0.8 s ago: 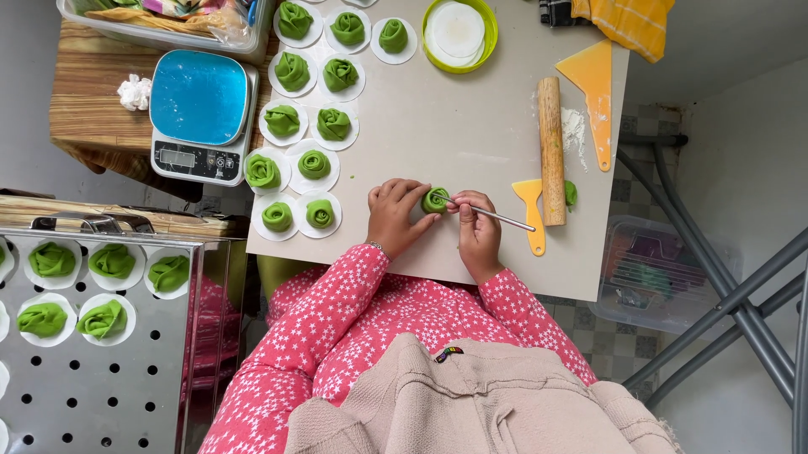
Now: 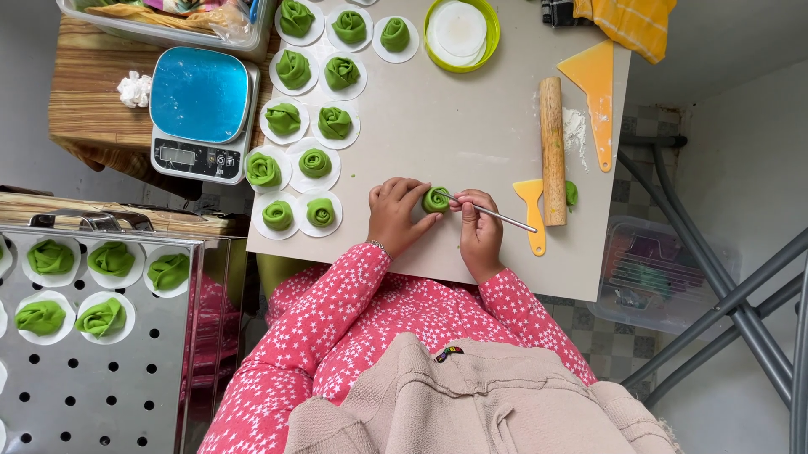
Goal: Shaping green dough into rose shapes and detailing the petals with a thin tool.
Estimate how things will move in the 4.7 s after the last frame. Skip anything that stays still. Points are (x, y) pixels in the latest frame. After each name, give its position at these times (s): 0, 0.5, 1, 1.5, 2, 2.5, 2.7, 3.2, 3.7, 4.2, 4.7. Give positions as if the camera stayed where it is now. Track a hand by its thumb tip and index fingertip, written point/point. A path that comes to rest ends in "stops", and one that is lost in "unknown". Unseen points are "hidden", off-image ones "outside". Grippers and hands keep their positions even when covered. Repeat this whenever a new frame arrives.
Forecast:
right hand: (471, 203)/(461, 203) (468, 204)/(458, 205) (471, 203)/(460, 205) (472, 204)/(462, 207) (475, 205)/(466, 207) (484, 204)/(475, 205) (485, 202)/(476, 203) (487, 202)/(478, 200) (484, 201)/(475, 199) (478, 200)/(470, 200) (494, 201)/(490, 191)

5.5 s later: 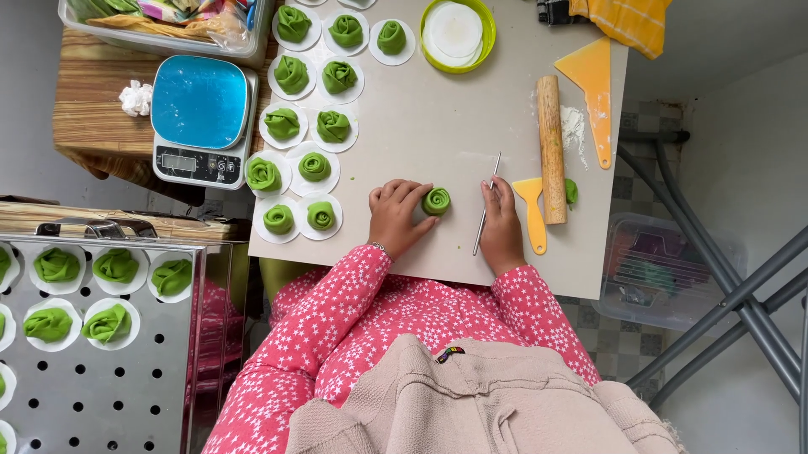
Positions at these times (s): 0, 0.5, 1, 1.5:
thin metal stick tool: (487, 204) (495, 242) (474, 252) (470, 253)
right hand: (491, 209)/(483, 183) (485, 228)/(480, 228) (466, 236)/(457, 244) (460, 237)/(452, 247)

